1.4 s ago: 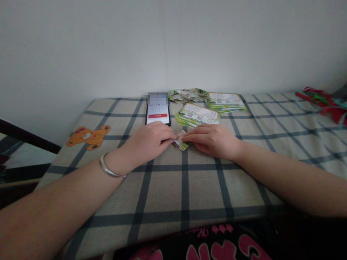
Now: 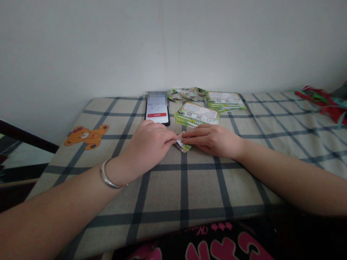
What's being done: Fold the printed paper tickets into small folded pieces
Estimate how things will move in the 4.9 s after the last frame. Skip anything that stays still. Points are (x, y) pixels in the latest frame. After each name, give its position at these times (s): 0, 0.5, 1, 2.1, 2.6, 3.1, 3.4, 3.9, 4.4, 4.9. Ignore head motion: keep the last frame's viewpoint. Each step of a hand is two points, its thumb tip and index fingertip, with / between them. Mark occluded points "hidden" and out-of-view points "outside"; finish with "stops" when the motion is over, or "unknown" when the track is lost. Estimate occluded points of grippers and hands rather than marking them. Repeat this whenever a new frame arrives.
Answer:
left hand: (175, 139)/(177, 141) (175, 140)/(175, 142) (174, 143)/(175, 144) (172, 144)/(174, 143) (169, 143)/(173, 142) (175, 152)/(178, 140) (176, 149)/(178, 140) (174, 149)/(174, 148) (172, 148)/(172, 150) (175, 147)/(169, 148)
right hand: (194, 146)/(181, 144) (194, 147)/(181, 146) (196, 147)/(183, 148) (196, 146)/(187, 148) (195, 149)/(186, 148) (195, 147)/(188, 146) (195, 144)/(182, 135) (193, 152)/(184, 151) (194, 155)/(184, 154) (195, 150)/(189, 153)

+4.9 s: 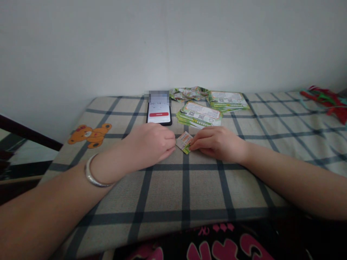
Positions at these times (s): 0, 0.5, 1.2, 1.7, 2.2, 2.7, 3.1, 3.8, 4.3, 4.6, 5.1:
small folded printed paper ticket: (185, 142) (184, 142) (185, 142) (187, 142) (188, 135) (187, 133) (188, 135) stops
left hand: (177, 146)/(171, 147) (173, 142)/(175, 141) (177, 144)/(174, 143) (176, 141)/(172, 144) (175, 138)/(178, 133) (179, 136)/(179, 136) (180, 137)/(180, 137) (186, 140)/(183, 141) (186, 139)/(184, 143) (185, 140)/(183, 145) (184, 142)/(182, 147)
right hand: (197, 149)/(190, 152) (197, 148)/(189, 146) (196, 145)/(193, 143) (196, 142)/(193, 140) (200, 133)/(197, 134) (197, 135)/(196, 134) (197, 143)/(196, 137) (195, 139)/(192, 140) (192, 141)/(190, 142) (191, 142)/(188, 143) (190, 143)/(190, 143)

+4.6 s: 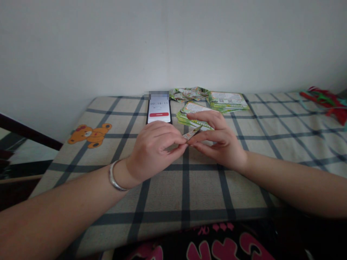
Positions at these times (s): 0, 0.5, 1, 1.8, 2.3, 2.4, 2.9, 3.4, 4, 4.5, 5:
small folded printed paper ticket: (190, 136) (190, 138) (190, 140) (188, 139) (187, 144) stops
left hand: (185, 142)/(184, 146) (185, 144)/(183, 148) (185, 144)/(184, 150) (185, 143)/(184, 139) (179, 144)/(182, 140) (178, 146)/(183, 140) (179, 149)/(176, 148) (178, 149)/(174, 149) (176, 145)/(174, 147) (177, 144)/(174, 147) (179, 141)/(174, 145)
right hand: (192, 143)/(188, 145) (190, 144)/(191, 145) (191, 144)/(195, 145) (193, 142)/(190, 142) (194, 150)/(189, 148) (194, 153)/(187, 150) (197, 151)/(195, 151) (196, 148)/(194, 147) (196, 144)/(197, 146) (196, 141)/(194, 141) (194, 144)/(189, 142)

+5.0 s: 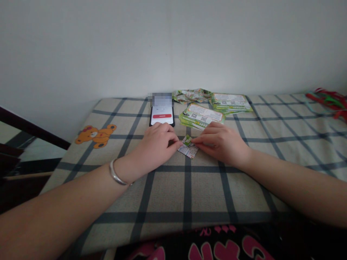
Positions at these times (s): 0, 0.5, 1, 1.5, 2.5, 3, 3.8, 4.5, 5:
left hand: (181, 143)/(177, 146) (181, 143)/(176, 145) (182, 143)/(185, 137) (182, 147)/(178, 145) (181, 143)/(174, 147) (181, 143)/(175, 145) (183, 145)/(183, 143) (179, 149)/(182, 149) (174, 147)/(179, 147)
right hand: (196, 145)/(192, 143) (196, 143)/(190, 142) (195, 142)/(190, 138) (198, 146)/(198, 147) (195, 141)/(202, 145) (193, 140)/(202, 145) (196, 145)/(191, 148) (200, 144)/(195, 148) (204, 145)/(200, 150)

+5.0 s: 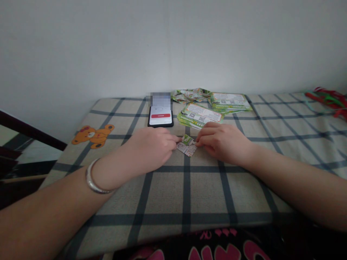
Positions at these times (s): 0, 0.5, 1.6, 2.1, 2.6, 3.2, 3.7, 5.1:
left hand: (172, 147)/(177, 147) (171, 146)/(177, 148) (179, 144)/(187, 135) (181, 150)/(183, 139) (181, 140)/(179, 139) (181, 147)/(182, 149) (178, 146)/(185, 147) (182, 150)/(183, 145)
right hand: (203, 144)/(199, 149) (206, 143)/(199, 149) (197, 145)/(196, 143) (197, 145)/(193, 143) (198, 141)/(194, 141) (202, 139)/(194, 140) (200, 144)/(191, 145) (199, 150)/(195, 148)

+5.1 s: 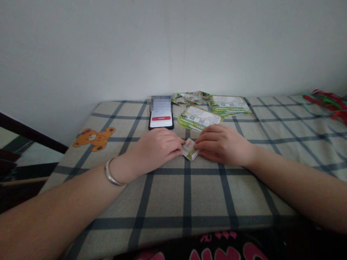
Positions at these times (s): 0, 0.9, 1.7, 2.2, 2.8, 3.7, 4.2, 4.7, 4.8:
small folded printed paper ticket: (190, 149) (189, 144) (190, 145) (189, 148) (190, 148) (188, 152) (193, 156) stops
left hand: (183, 153)/(184, 148) (182, 148)/(177, 150) (181, 145)/(177, 148) (183, 150)/(178, 154) (185, 149)/(187, 141) (188, 152)/(183, 147) (188, 153)/(182, 154) (189, 164)/(197, 163) (190, 165)/(196, 162)
right hand: (200, 153)/(196, 151) (200, 149)/(200, 151) (200, 145)/(195, 145) (194, 146)/(191, 145) (195, 146)/(192, 146) (190, 147)/(196, 149) (192, 145)/(195, 147) stops

